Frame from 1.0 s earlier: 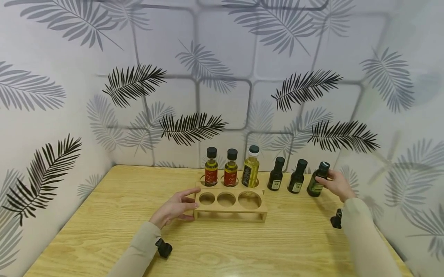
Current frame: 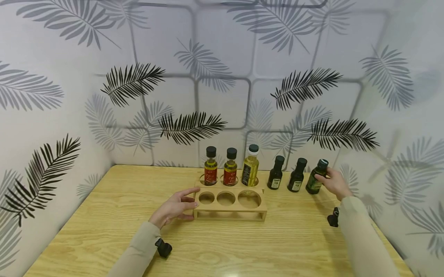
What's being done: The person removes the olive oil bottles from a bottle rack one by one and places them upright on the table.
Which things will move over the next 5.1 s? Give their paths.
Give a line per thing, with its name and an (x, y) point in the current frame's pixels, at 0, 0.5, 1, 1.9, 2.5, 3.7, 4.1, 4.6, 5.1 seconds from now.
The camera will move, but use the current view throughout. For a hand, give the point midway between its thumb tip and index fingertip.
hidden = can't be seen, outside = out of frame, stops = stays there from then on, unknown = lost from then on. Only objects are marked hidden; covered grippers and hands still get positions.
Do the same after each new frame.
right hand: (310, 168) (311, 167) (316, 172) (288, 178) (272, 178) (249, 166) (248, 164) (248, 163) (248, 160)

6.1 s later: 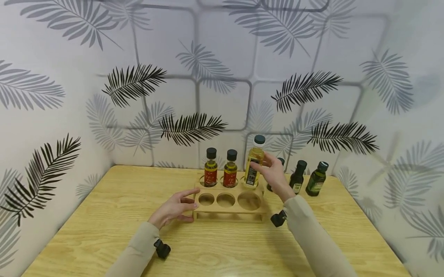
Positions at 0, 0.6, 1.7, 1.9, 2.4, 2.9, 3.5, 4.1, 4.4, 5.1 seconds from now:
yellow oil bottle with black label: (255, 163) (263, 164) (277, 171) (280, 173) (284, 180) (284, 184) stops
right hand: (251, 155) (264, 154) (278, 161) (281, 164) (285, 170) (285, 174) (283, 175) (284, 174) stops

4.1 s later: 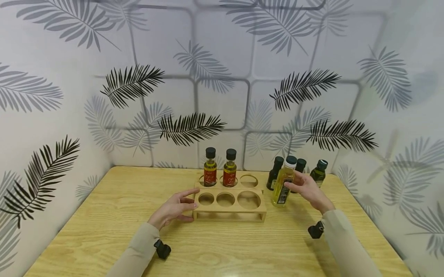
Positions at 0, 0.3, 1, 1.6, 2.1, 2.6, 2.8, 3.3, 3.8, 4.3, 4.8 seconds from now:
right hand: (283, 173) (284, 173) (285, 171) (288, 167) (280, 170) (265, 172) (260, 173) (247, 172) (239, 167) (233, 164) (232, 164)

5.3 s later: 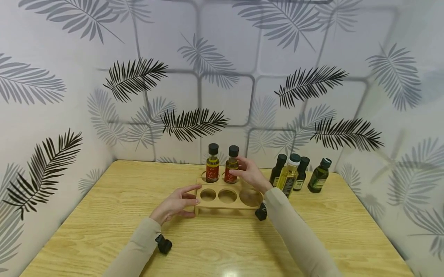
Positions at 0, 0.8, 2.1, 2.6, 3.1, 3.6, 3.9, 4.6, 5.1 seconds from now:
oil bottle with red label: (232, 168) (236, 164) (256, 170) (270, 171) (281, 176) (295, 179) (301, 181) (308, 185) (307, 186)
right hand: (233, 161) (237, 156) (255, 158) (269, 159) (279, 161) (290, 164) (296, 166) (302, 170) (302, 172)

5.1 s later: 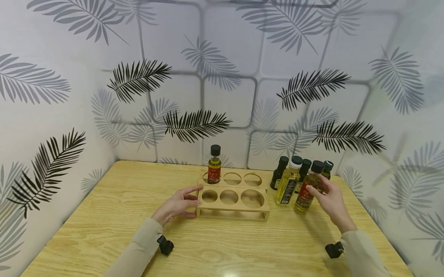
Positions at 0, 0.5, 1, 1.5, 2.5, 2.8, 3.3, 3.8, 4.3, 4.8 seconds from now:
right hand: (304, 174) (305, 175) (308, 174) (307, 175) (314, 174) (312, 178) (296, 180) (276, 183) (252, 183) (236, 177)

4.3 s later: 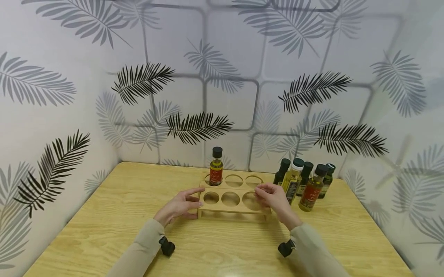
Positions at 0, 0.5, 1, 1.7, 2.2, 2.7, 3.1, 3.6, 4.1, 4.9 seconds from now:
oil bottle with red label: (216, 169) (216, 169) (216, 169) (216, 170) (215, 169) (216, 168) (218, 165) (226, 161) (237, 169) (261, 178)
right hand: (253, 185) (238, 179) (230, 173) (217, 164) (215, 163) (217, 162) (218, 157) (226, 153) (236, 158) (258, 167)

